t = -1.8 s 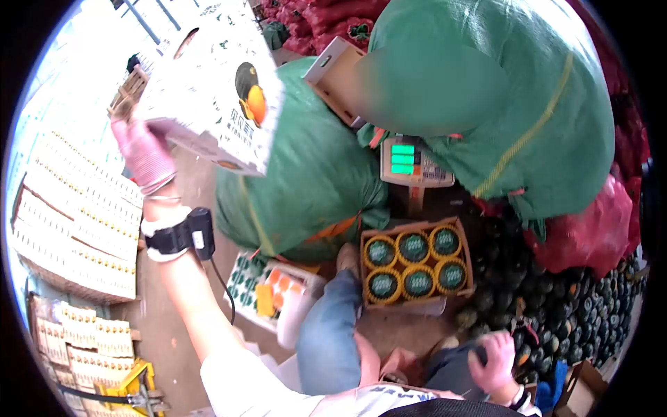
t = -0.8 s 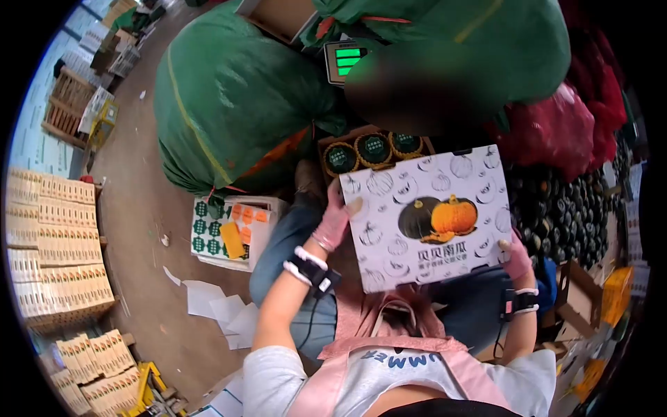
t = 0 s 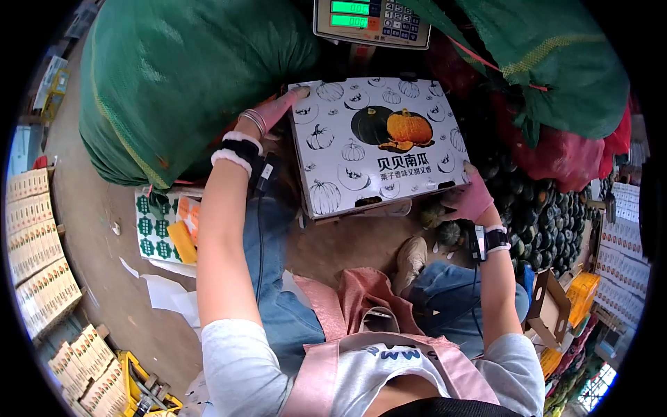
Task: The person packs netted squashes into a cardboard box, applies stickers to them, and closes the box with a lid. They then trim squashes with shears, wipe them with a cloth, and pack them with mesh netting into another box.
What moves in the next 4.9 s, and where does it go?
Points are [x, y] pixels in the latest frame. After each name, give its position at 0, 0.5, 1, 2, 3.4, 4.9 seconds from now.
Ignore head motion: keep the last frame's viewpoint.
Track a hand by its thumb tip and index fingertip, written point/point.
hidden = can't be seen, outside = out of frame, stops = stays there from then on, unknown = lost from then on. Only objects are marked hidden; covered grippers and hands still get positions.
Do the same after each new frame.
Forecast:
white printed box lid: [377, 144] [379, 164] [370, 169] outside outside hidden
cardboard box of netted squashes: [370, 167] [370, 167] [375, 181] outside hidden hidden
left hand: [309, 89]/[300, 97] [291, 126]/[299, 128] [307, 165]/[299, 164] outside unknown
right hand: [465, 163]/[445, 178] [466, 177]/[444, 167] [430, 142]/[442, 135] [370, 218]/[331, 201] unknown

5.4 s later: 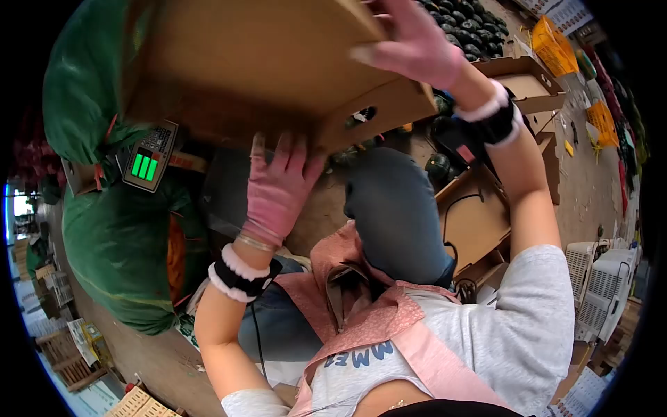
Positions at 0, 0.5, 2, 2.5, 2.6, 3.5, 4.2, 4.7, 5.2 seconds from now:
open brown cardboard box: [271, 73] [219, 143] [256, 188] [251, 178] stops
red-handled shears: [368, 109] [368, 109] [411, 141] [414, 108] [414, 104] [360, 101] [429, 110] [411, 152] [404, 145]
dark green squash: hidden hidden hidden [298, 99] [299, 95] [236, 166] [253, 148] stops
left hand: [301, 175]/[316, 156] [266, 203]/[267, 175] [270, 148]/[263, 159] [317, 105]/[300, 82] [322, 103]/[306, 79] [231, 162]/[228, 163] [356, 116]/[355, 116] [380, 94]/[363, 104] [375, 94]/[380, 103]
right hand: [353, 53]/outside [322, 117]/[315, 98] [403, 177]/[403, 154] [407, 130]/[406, 118] [407, 120]/[409, 112] [371, 112]/[373, 100] [418, 126]/[424, 130] [404, 165]/[417, 157] [455, 116]/[466, 101]

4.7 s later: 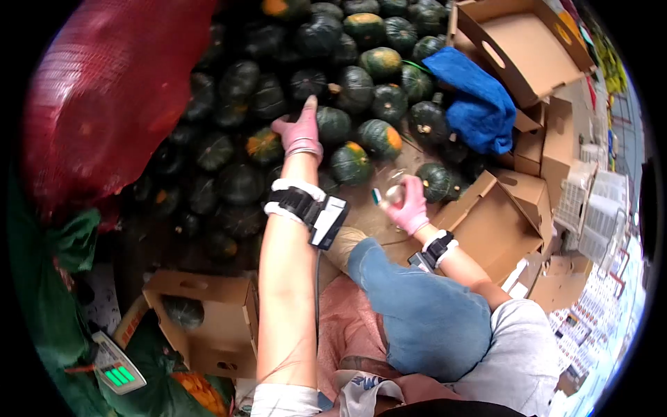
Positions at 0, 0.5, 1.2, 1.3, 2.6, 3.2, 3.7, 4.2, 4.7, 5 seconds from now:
red-handled shears: [395, 193] [381, 207] stops
blue cloth: [476, 101] [476, 101] [406, 170] [366, 181] [380, 182] [337, 199] [339, 215] [339, 215] [356, 211] [418, 172]
dark green squash: [329, 125] [330, 130] [322, 198] [319, 198] [329, 222] [228, 332] [198, 296] [206, 291] stops
dark green squash: [353, 89] [353, 89] [353, 89] [353, 89] [353, 89] [353, 89] [353, 85] [344, 97] [293, 251] [292, 271]
left hand: [313, 98]/[287, 118] [309, 125]/[320, 122] [264, 225]/[332, 174] [269, 219]/[329, 164] [303, 227]/[349, 207] [217, 355]/[208, 317] [213, 299]/[182, 296] [190, 294]/[168, 290] [254, 264]/[296, 222] [256, 282]/[288, 243]
right hand: [384, 200]/[399, 180] [453, 111]/[475, 88] [444, 164]/[440, 150] [407, 204]/[414, 182] [411, 191]/[406, 187] [349, 220]/[338, 185] [348, 100]/[377, 80] [346, 99]/[365, 76] [374, 199]/[353, 178] [473, 145]/[460, 131]

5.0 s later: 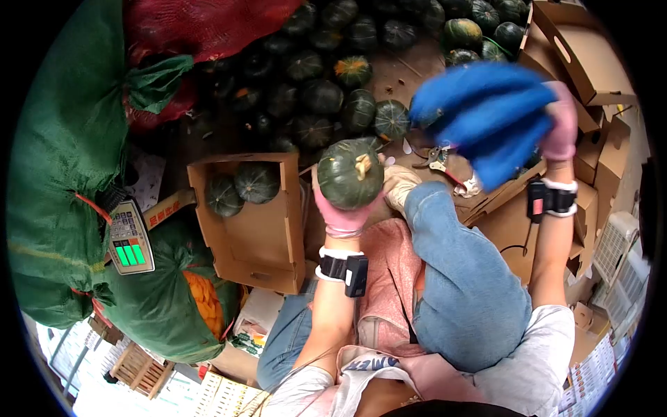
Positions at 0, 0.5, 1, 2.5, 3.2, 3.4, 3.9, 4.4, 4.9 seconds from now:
red-handled shears: [440, 162] [440, 158] [435, 150] [504, 85] [470, 78] [502, 92] [458, 112] [482, 123] [478, 82]
blue cloth: [485, 117] hidden hidden hidden hidden hidden outside stops
dark green squash: [350, 173] [383, 161] [373, 170] [258, 228] [267, 225] stops
green squash with orange patch: [453, 91] [453, 91] [453, 91] [453, 91] [454, 92] [464, 101] [382, 159] [223, 239] [231, 233]
left hand: [313, 169]/[355, 145] [339, 161]/[363, 133] [341, 161]/[371, 140] [260, 235]/[243, 220] [286, 214]/[247, 214] [391, 192]/[375, 157] [327, 163]/[361, 138] [218, 243]/[212, 238] [254, 240]/[246, 240]
right hand: [534, 106]/[525, 93] [452, 186]/[458, 137] [460, 176]/[460, 147] [495, 102]/[504, 92] [455, 100]/[473, 86] [468, 108]/[478, 93] [454, 155]/[427, 123] [464, 134]/[472, 128] [454, 99]/[464, 96]

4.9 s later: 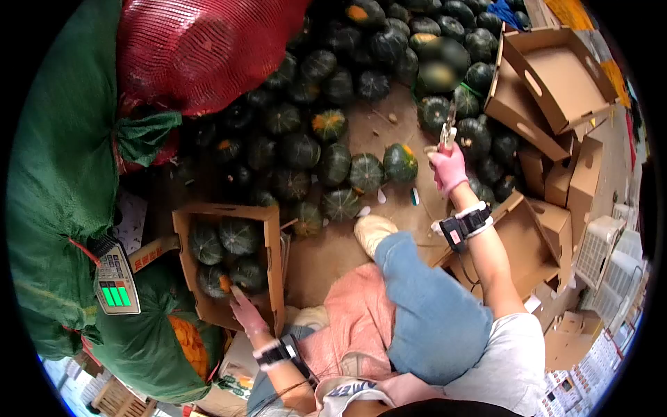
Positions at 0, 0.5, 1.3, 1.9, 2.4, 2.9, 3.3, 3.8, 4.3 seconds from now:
red-handled shears: [448, 136] [408, 30] [388, 152] [448, 76] [381, 26] [392, 38] [436, 66] [415, 78] [377, 67]
dark green squash: hidden hidden [247, 322] [248, 307] stops
left hand: [237, 288]/[229, 287] [285, 264]/[257, 257] [240, 333]/[233, 311] [234, 307]/[215, 297] [303, 281]/[276, 271] [284, 248]/[263, 233] [249, 274]/[231, 267] [223, 290]/[204, 287] [230, 284]/[198, 277]
right hand: [426, 148]/[435, 144] [393, 43]/[392, 52] [382, 191]/[365, 158] [423, 91]/[438, 87] [350, 33]/[353, 38] [374, 47]/[370, 40] [422, 87]/[433, 82] [397, 99]/[419, 91] [369, 89]/[381, 76]

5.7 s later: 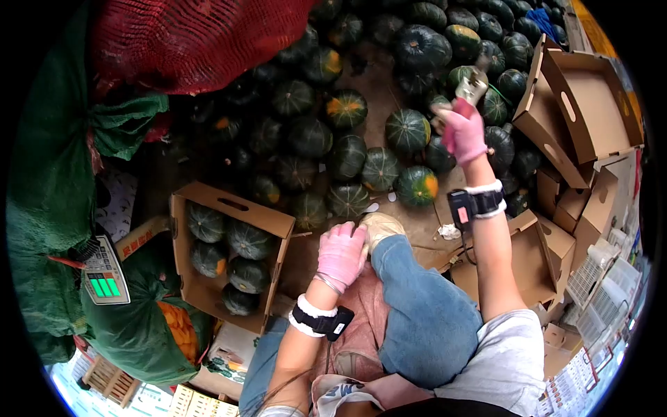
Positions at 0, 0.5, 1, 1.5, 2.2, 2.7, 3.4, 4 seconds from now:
red-handled shears: [470, 92] [450, 15] [407, 16] [427, 31] [419, 17] [427, 23] [409, 137] [410, 127]
large dark green squash: [422, 49] [406, 77] [367, 78] [367, 78] [367, 78] [367, 78] hidden hidden
dark green squash: hidden hidden [385, 26] [385, 26] [383, 31] [385, 27] [192, 296] [199, 318]
left hand: [366, 249]/[362, 227] [370, 259]/[368, 242] [372, 260]/[369, 240] [374, 268]/[372, 250] [371, 267]/[366, 249] [352, 221]/[344, 195] [190, 289]/[183, 288] [182, 351]/[164, 346]
right hand: [442, 107]/[449, 103] [430, 27]/[431, 29] [386, 24]/[391, 39] [401, 16]/[397, 35] [378, 23]/[396, 36] [395, 26]/[398, 36] [403, 164]/[426, 135] [410, 137]/[440, 105]

